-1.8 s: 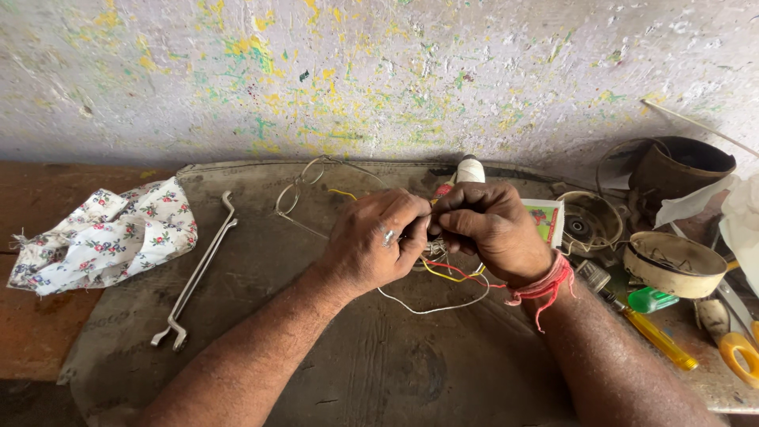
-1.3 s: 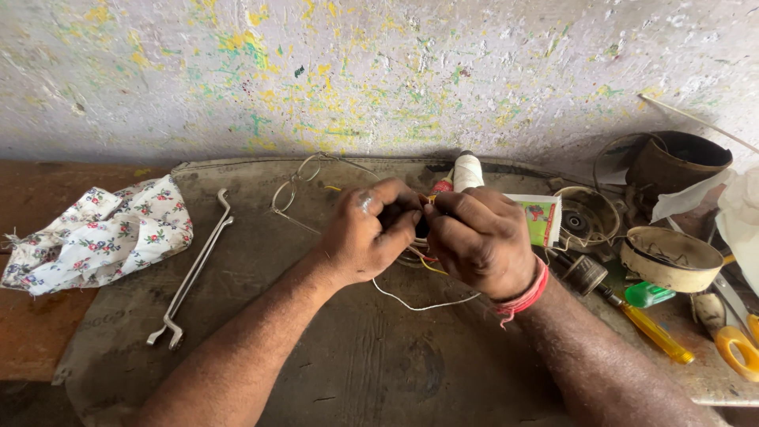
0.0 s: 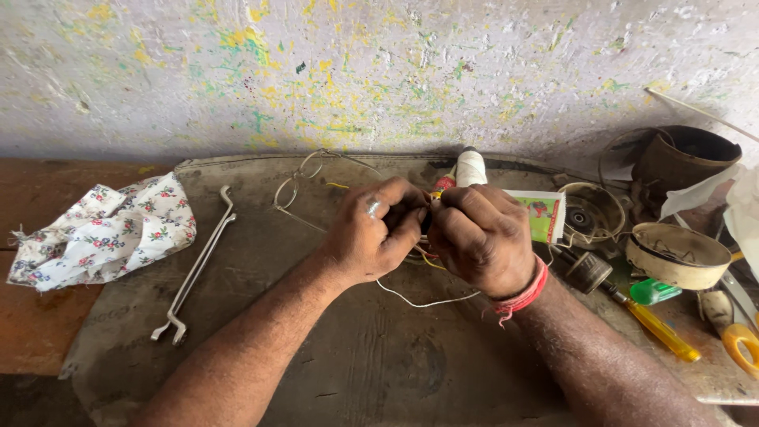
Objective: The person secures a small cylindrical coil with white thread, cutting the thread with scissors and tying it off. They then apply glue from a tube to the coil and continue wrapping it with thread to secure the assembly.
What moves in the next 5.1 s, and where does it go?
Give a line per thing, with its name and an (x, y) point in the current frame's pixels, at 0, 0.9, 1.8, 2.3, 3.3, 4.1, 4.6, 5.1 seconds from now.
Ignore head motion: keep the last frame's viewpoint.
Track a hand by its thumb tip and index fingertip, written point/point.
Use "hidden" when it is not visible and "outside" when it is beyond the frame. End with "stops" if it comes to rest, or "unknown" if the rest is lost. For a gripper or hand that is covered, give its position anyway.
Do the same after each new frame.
left hand: (418, 211)/(418, 209) (427, 218)/(424, 211) (424, 212)/(417, 207) (425, 225)/(419, 216) (422, 213)/(417, 206) (418, 224)/(412, 217) (417, 216)/(416, 208) (422, 218)/(416, 213)
right hand: (431, 222)/(437, 212) (446, 219)/(445, 222) (456, 214)/(442, 215) (454, 212)/(446, 218) (458, 215)/(443, 217) (446, 235)/(447, 231) (456, 212)/(444, 213) (445, 228)/(443, 218)

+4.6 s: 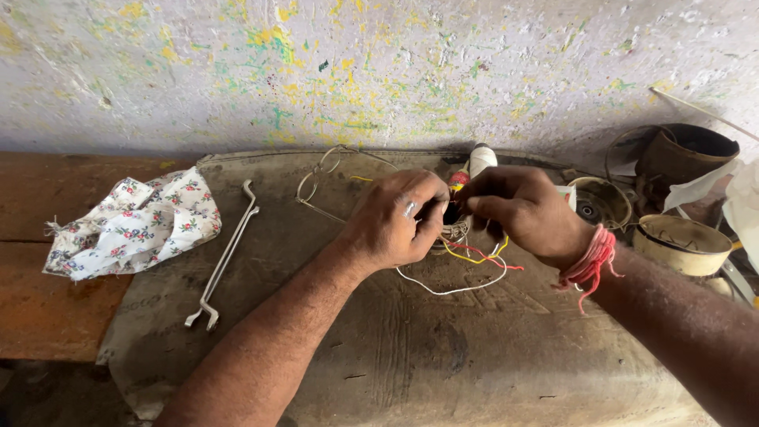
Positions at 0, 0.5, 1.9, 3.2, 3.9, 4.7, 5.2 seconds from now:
thin copper wire piece: (457, 200) hidden (458, 196) (453, 192) (444, 184) stops
left hand: (438, 206)/(438, 198) (442, 209)/(437, 203) (443, 199)/(438, 195) (442, 195)/(437, 193) (431, 189)/(428, 183) (438, 190)/(438, 187) (437, 188)/(435, 189)
right hand: (473, 203)/(461, 205) (464, 218)/(462, 208) (468, 194)/(467, 192) (453, 200)/(457, 195) (461, 183)/(458, 184) (461, 194)/(454, 193) (451, 194)/(464, 184)

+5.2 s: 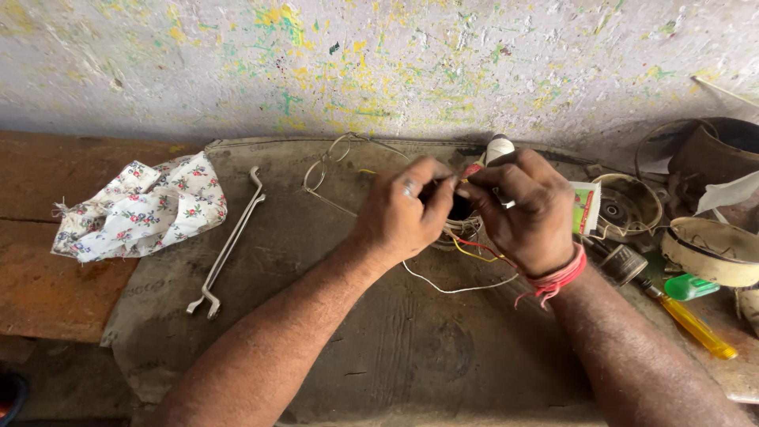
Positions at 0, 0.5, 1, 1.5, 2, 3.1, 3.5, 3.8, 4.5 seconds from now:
thin copper wire piece: (459, 181) (462, 179) (461, 179) (468, 190) (471, 186) (469, 186) (471, 188) (474, 187) (477, 182)
left hand: (450, 181)/(448, 182) (450, 182)/(446, 177) (452, 184)/(448, 179) (457, 196)/(449, 191) (453, 191)/(460, 181) (454, 187)/(449, 184) (456, 185)/(452, 191) (454, 202)/(457, 202) (454, 195)/(459, 195)
right hand: (465, 188)/(480, 178) (471, 186)/(468, 181) (473, 187)/(469, 184) (484, 185)/(483, 186) (493, 183)/(483, 179) (485, 189)/(487, 169) (484, 189)/(493, 163) (490, 185)/(497, 147) (498, 179)/(524, 143)

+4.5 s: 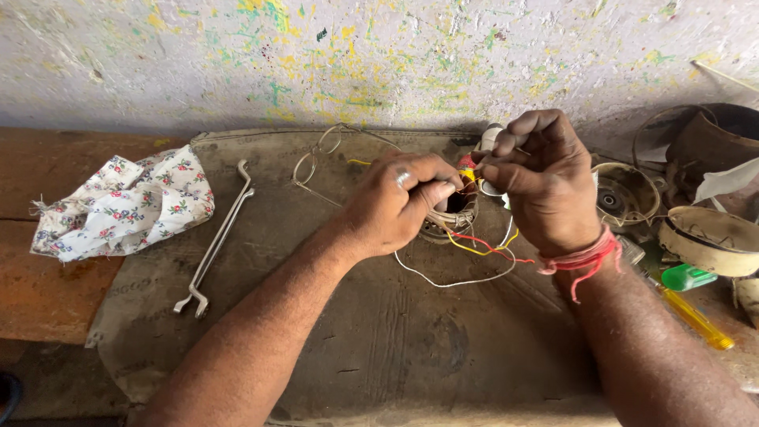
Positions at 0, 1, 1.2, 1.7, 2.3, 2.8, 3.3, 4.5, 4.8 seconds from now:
thin copper wire piece: (471, 172) (468, 166) (473, 172) (472, 167) (475, 161) (461, 177) (471, 169) (449, 176) (462, 175)
left hand: (447, 187)/(453, 186) (445, 178)/(448, 182) (445, 186)/(442, 184) (447, 186)/(445, 190) (440, 177)/(436, 173) (439, 176)/(425, 176) (447, 174)/(441, 175) (423, 154)/(420, 167) (439, 161)/(440, 170)
right hand: (492, 169)/(519, 131) (489, 162)/(518, 133) (502, 171)/(531, 138) (494, 161)/(527, 139) (517, 149)/(552, 123) (485, 189)/(511, 170) (493, 168)/(508, 144) (473, 201)/(485, 186) (486, 178)/(496, 164)

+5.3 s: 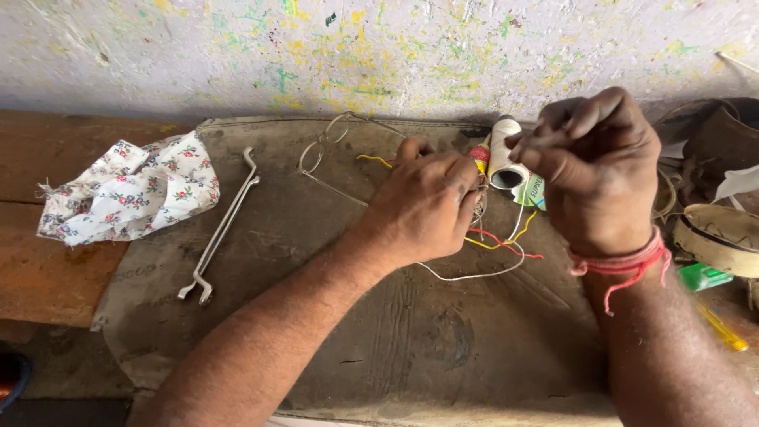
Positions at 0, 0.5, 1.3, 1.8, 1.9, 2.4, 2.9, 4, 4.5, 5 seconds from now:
thin copper wire piece: (497, 167) (467, 171) (491, 168) (477, 178) (476, 175) (473, 175) (483, 176) (489, 171) (491, 175) (467, 192)
left hand: (472, 197)/(466, 188) (437, 146)/(435, 157) (471, 200)/(457, 193) (456, 176)/(444, 166) (457, 174)/(447, 166) (465, 175)/(457, 169) (473, 166)/(467, 166) (467, 173)/(463, 176) (469, 192)/(467, 191) (444, 155)/(439, 165)
right hand: (533, 156)/(578, 136) (497, 194)/(507, 178) (535, 158)/(574, 140) (517, 191)/(517, 174) (508, 169)/(500, 173) (493, 196)/(477, 193) (497, 190)/(482, 187) (512, 165)/(502, 161) (510, 160)/(509, 164) (487, 218)/(501, 201)

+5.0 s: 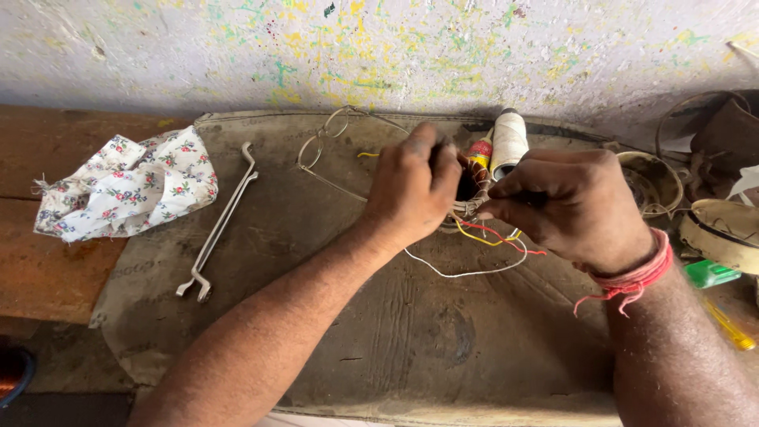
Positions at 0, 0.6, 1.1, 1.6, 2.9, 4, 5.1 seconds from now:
white thread spool: (509, 142) (509, 142) (509, 142) (509, 142) (509, 142) (523, 144) (658, 87)
thin copper wire piece: (471, 186) (494, 171) (489, 160) (491, 154) (435, 144) (318, 219) hidden
left hand: (448, 149)/(442, 159) (472, 201)/(469, 196) (458, 150)/(456, 149) (468, 154)/(466, 162) (457, 148)/(449, 119) (301, 191)/(299, 154) (574, 195)/(551, 141)
right hand: (491, 214)/(506, 196) (511, 153)/(517, 152) (519, 163)/(534, 169) (565, 130)/(554, 143) (564, 118)/(551, 130) (499, 164)/(520, 122) (650, 101)/(625, 65)

